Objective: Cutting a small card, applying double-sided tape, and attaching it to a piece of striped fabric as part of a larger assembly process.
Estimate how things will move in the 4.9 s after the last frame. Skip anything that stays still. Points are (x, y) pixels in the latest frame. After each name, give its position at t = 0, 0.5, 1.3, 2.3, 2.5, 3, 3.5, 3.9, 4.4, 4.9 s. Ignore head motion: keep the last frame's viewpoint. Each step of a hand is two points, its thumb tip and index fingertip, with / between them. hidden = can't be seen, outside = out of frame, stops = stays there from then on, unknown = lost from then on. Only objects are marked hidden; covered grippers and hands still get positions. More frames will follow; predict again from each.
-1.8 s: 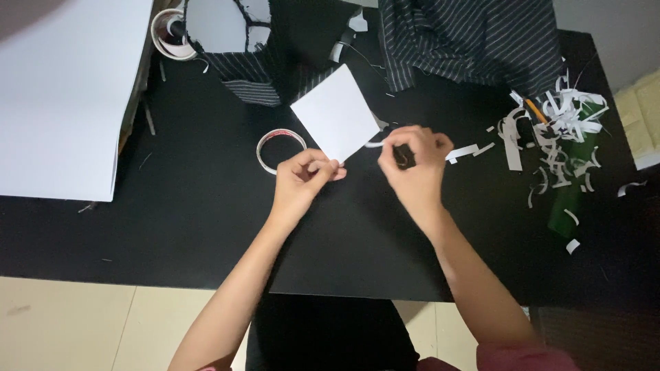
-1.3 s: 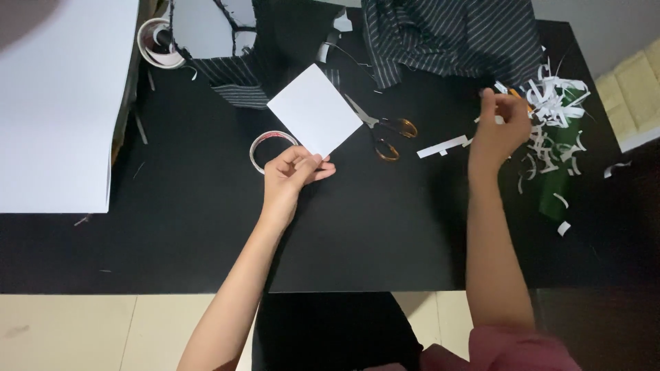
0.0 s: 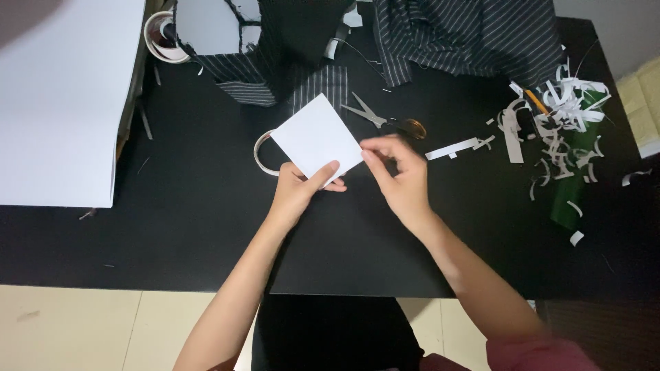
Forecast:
small white card: (317, 139) (312, 138) (324, 156) (311, 140) (307, 139) (313, 135) (368, 170) (373, 170) (371, 172) (370, 151)
white tape backing strip: hidden hidden hidden (401, 120) (486, 92) hidden hidden hidden hidden hidden
left hand: (337, 164)/(338, 170) (339, 164)/(338, 172) (349, 170)/(341, 166) (338, 162)/(340, 159) (334, 159)/(335, 157) (333, 168)/(328, 182) (347, 181)/(343, 181) (336, 169)/(340, 161) (340, 174)/(340, 167) (345, 173)/(346, 168)
right hand: (362, 150)/(359, 141) (348, 164)/(345, 163) (353, 167)/(352, 169) (411, 122)/(406, 128) (499, 101)/(490, 101) (565, 104)/(551, 95) (374, 149)/(381, 116) (381, 147)/(384, 119) (378, 146)/(381, 122) (346, 167)/(345, 168)

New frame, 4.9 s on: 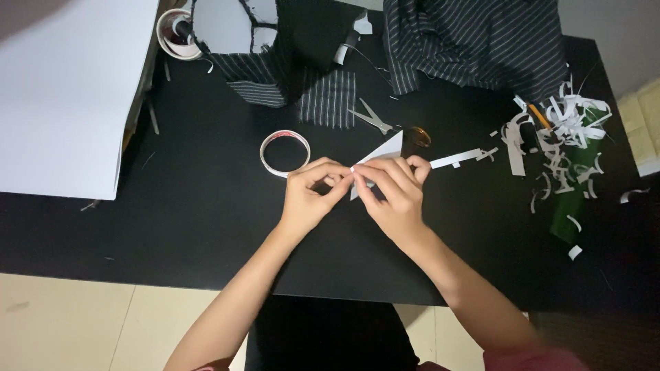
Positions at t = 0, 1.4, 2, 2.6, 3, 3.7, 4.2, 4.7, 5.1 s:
small white card: (379, 157) (375, 159) (373, 152) (376, 156) (376, 167) (369, 155) (373, 153) (359, 160) (362, 155)
white tape backing strip: hidden (461, 114) (602, 122) hidden hidden hidden hidden hidden hidden
white tape backing strip: hidden hidden hidden hidden hidden hidden hidden (474, 111) (593, 126)
left hand: (353, 177)/(355, 172) (341, 167)/(341, 162) (334, 162)/(334, 155) (337, 163)/(335, 157) (333, 161)/(348, 174) (356, 177)/(362, 170) (357, 178)/(365, 177) (337, 165)/(339, 156) (336, 164)/(335, 143)
right hand: (355, 171)/(354, 171) (471, 116)/(469, 115) (600, 140)/(590, 128) (428, 129)/(416, 132) (390, 145)/(388, 151) (362, 166)/(362, 167) (370, 168)/(365, 172) (489, 119)/(486, 117) (592, 133)/(594, 129)

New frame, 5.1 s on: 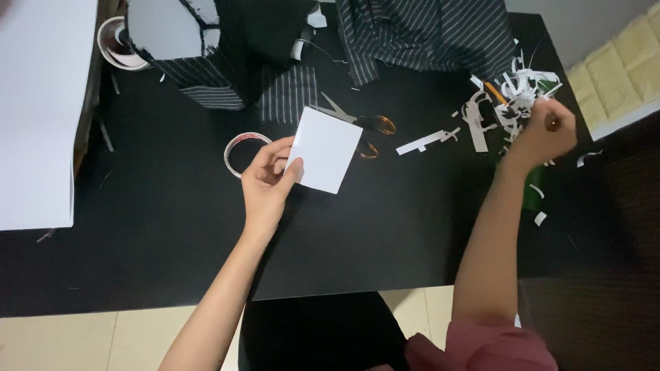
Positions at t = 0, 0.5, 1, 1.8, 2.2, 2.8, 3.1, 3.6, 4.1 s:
small white card: (324, 149) (326, 152) (338, 167) (330, 146) (324, 146) (325, 145) (336, 144) (319, 149) (321, 150)
left hand: (299, 161)/(296, 141) (301, 165)/(299, 146) (311, 170)/(310, 158) (320, 173)/(319, 166) (318, 174)/(322, 171) (315, 170)/(319, 168) (320, 176)/(325, 172) (317, 175)/(323, 174) (323, 176)/(326, 177)
right hand: (541, 104)/(542, 100) (539, 99)/(526, 96) (350, 144)/(345, 138) (322, 165)/(318, 162) (324, 167)/(319, 170) (320, 167)/(317, 165) (326, 165)/(326, 172) stops

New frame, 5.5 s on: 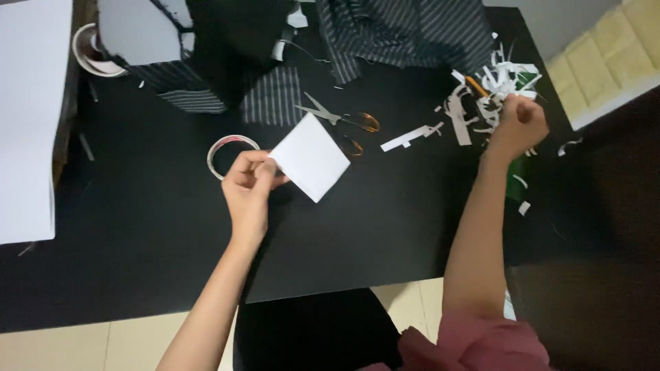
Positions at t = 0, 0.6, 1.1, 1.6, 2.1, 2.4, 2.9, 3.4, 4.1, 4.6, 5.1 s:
small white card: (310, 157) (311, 160) (313, 169) (307, 160) (309, 159) (307, 167) (299, 155) (304, 167) (313, 150) (306, 140) (322, 123)
white tape backing strip: hidden hidden hidden hidden hidden (355, 125) (523, 88) hidden hidden hidden hidden
left hand: (269, 162)/(275, 159) (269, 165)/(269, 159) (295, 168)/(292, 155) (305, 176)/(308, 168) (306, 179)/(312, 175) (291, 170)/(293, 167) (275, 166)/(267, 156) (290, 174)/(292, 154) (305, 178)/(313, 163) (298, 165)/(315, 148) (306, 153)/(319, 133)
right hand: (513, 97)/(511, 100) (494, 82)/(479, 86) (320, 155)/(324, 133) (306, 166)/(304, 166) (311, 169)/(305, 173) (362, 126)/(360, 122) (524, 98)/(513, 105) (312, 158)/(312, 154) (314, 162)/(311, 165) (318, 152)/(315, 153) (320, 136)/(317, 136)

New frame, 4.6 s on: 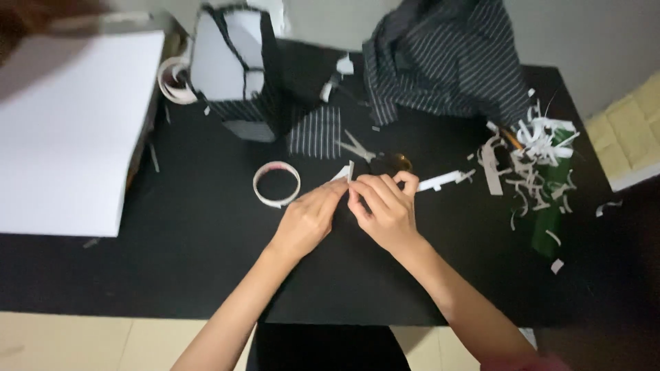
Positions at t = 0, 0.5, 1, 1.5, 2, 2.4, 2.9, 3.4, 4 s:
small white card: (343, 174) (360, 160) (360, 162) (359, 163) (355, 175) (335, 163) (335, 165) (350, 172) (349, 192)
white tape backing strip: hidden hidden hidden hidden hidden (510, 122) (567, 141) hidden hidden
left hand: (334, 195)/(351, 183) (340, 186)/(355, 169) (341, 186)/(356, 173) (341, 186)/(357, 173) (346, 180)/(356, 173) (313, 163)/(314, 151) (311, 164)/(312, 150) (328, 173)/(323, 159) (346, 182)/(345, 173)
right hand: (353, 186)/(350, 187) (357, 172)/(354, 172) (358, 173)/(354, 173) (357, 174)/(354, 175) (367, 171)/(364, 173) (526, 124)/(515, 127) (575, 146)/(562, 140) (383, 153)/(381, 144) (354, 177)/(352, 176)

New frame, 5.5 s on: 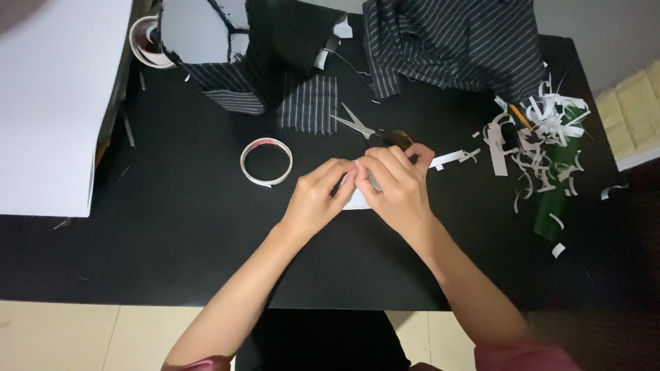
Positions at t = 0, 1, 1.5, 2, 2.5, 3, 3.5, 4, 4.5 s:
small white card: (357, 191) (351, 180) (349, 176) (356, 174) (361, 172) (362, 176) stops
left hand: (356, 172)/(361, 169) (351, 165)/(352, 156) (348, 160)/(349, 153) (345, 158)/(344, 151) (350, 161)/(349, 158) (346, 161)/(349, 161) (352, 165)/(354, 162) (348, 166)/(351, 166) (355, 169)/(356, 167)
right hand: (361, 161)/(359, 166) (354, 156)/(354, 155) (349, 160)/(350, 151) (352, 162)/(350, 159) (354, 164)/(349, 161) (353, 167)/(348, 164) (358, 167)/(355, 165) (354, 169)/(352, 168) (358, 170)/(356, 170)

